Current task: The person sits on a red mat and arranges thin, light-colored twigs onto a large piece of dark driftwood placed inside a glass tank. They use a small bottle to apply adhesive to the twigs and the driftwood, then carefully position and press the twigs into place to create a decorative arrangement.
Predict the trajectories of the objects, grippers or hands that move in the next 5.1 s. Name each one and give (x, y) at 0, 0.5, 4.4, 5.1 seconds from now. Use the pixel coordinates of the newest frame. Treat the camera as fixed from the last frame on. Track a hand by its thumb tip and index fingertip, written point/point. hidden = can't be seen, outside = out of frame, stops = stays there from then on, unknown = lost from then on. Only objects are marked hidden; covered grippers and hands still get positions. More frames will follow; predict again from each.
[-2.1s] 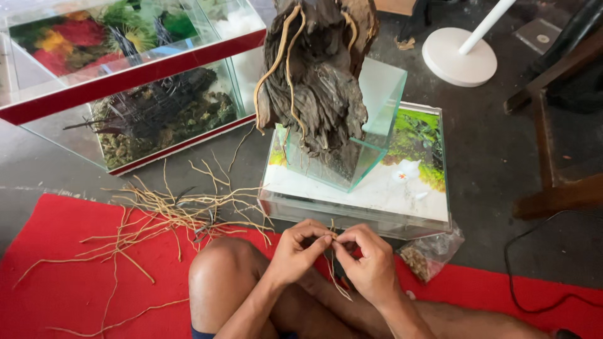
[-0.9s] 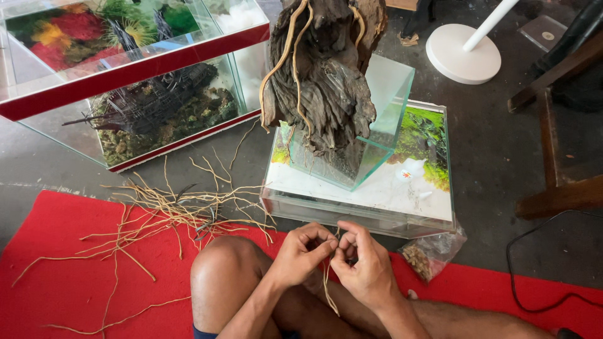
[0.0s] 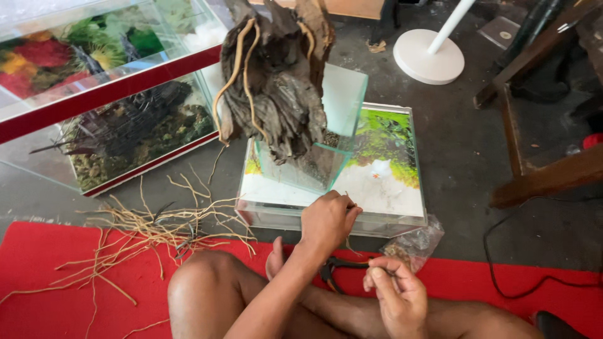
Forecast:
small bunch of thin twigs: (348, 237) (331, 235) (227, 142) (232, 183)
left hand: (360, 216)/(352, 215) (329, 235)/(334, 233) (229, 150)/(229, 145) (241, 154)/(237, 148)

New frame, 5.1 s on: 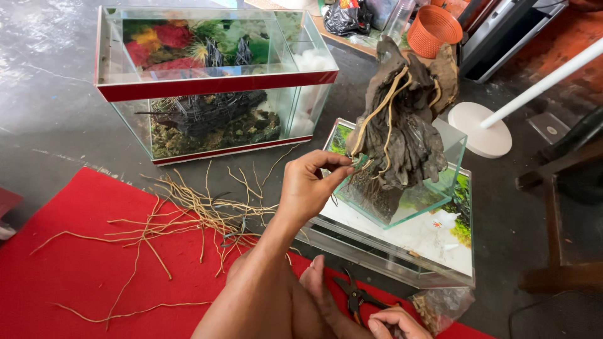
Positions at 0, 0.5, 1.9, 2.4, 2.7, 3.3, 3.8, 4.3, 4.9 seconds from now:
small bunch of thin twigs: (334, 196) (339, 190) (343, 182) (352, 167) stops
right hand: (372, 323)/(370, 324) (370, 320)/(370, 321) (403, 213)/(402, 208) (365, 163)/(370, 162) (361, 158)/(363, 161) (365, 158)/(365, 160) stops

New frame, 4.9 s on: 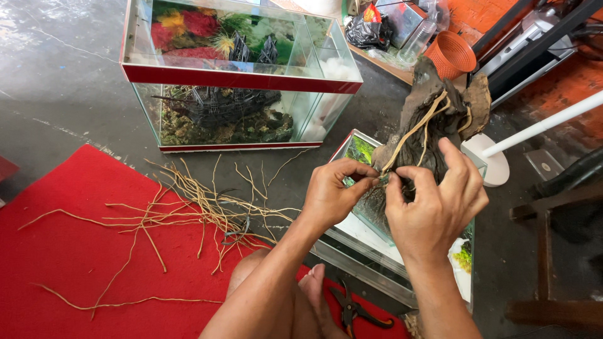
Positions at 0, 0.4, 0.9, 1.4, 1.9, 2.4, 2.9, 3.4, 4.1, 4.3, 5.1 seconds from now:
small bunch of thin twigs: (377, 181) (377, 182) (376, 181) (377, 181) (378, 179) (379, 179) (378, 178) (378, 178) (379, 179) (378, 180) (361, 202)
right hand: (399, 181)/(403, 180) (399, 183)/(401, 179) (399, 184)/(401, 180) (398, 197)/(399, 183) (387, 206)/(390, 180) (382, 210)/(391, 181) (379, 212)/(387, 182) (382, 214)/(390, 181) (378, 216)/(392, 181) (381, 219)/(393, 182) (476, 227)/(487, 211)

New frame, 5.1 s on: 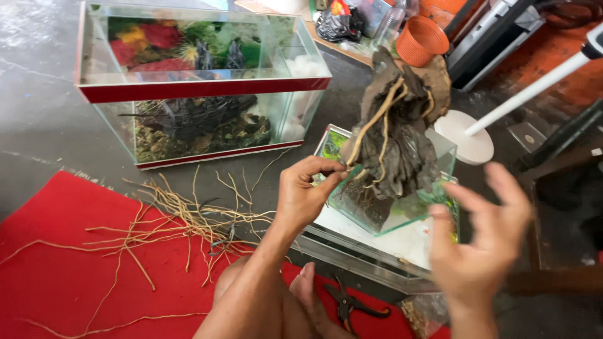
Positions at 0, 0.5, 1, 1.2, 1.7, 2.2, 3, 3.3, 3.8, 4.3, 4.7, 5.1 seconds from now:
small bunch of thin twigs: (332, 197) (330, 197) (329, 197) (330, 197) (345, 177) (343, 183) (344, 184) (343, 184) (344, 184) (343, 180) (327, 195) (328, 195)
small white glue bottle: (437, 228) (437, 228) (450, 229) (486, 227) (390, 198) (379, 192) (383, 193) (378, 192) (377, 194) (426, 193) (511, 219) (510, 230)
right hand: (440, 210)/(449, 192) (439, 247)/(465, 232) (441, 238)/(456, 233) (471, 235)/(490, 225) (384, 214)/(393, 201) (376, 206)/(387, 198) (379, 205)/(390, 200) (376, 203)/(386, 197) (373, 206)/(385, 202) (416, 204)/(427, 189) (499, 220)/(509, 216) (496, 231)/(504, 227)

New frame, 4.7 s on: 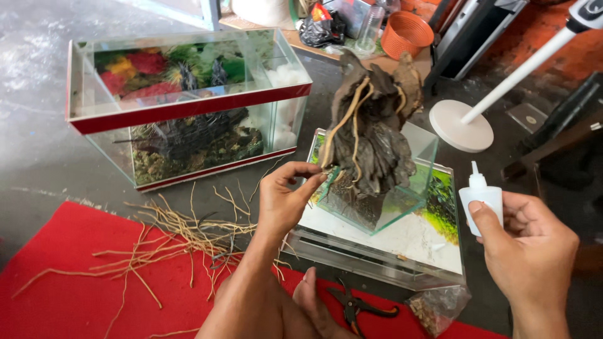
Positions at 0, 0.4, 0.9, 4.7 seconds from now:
small bunch of thin twigs: (311, 199) (312, 198) (311, 185) (311, 185)
left hand: (324, 181)/(320, 176) (323, 182)/(317, 177) (279, 201)/(282, 198) (185, 270)/(182, 263)
right hand: (478, 206)/(489, 201) (479, 217)/(488, 213) (470, 215)/(486, 209) unknown

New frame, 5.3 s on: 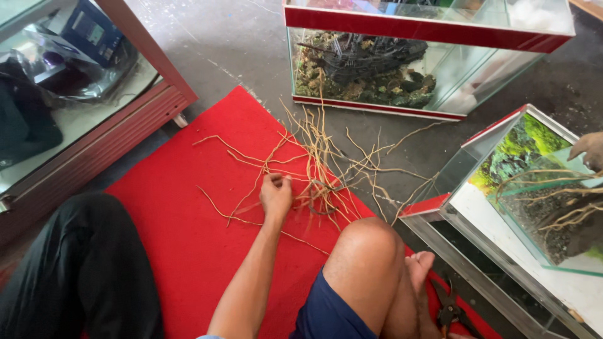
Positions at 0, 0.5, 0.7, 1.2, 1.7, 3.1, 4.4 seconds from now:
single thin light twig: (264, 169) (264, 170) (261, 161) (293, 156) (266, 145) (430, 220) (491, 296)
left hand: (288, 178)/(284, 180) (297, 175)/(287, 177) (295, 171)/(283, 170) (300, 160)/(296, 162) (271, 150)/(269, 137) (429, 215)/(425, 214) (481, 304)/(476, 300)
right hand: (410, 265)/(419, 262) (412, 266)/(419, 261) (410, 265)/(421, 263) (410, 266)/(422, 264) (410, 267)/(420, 262) (443, 315)/(442, 289) outside/(475, 332)

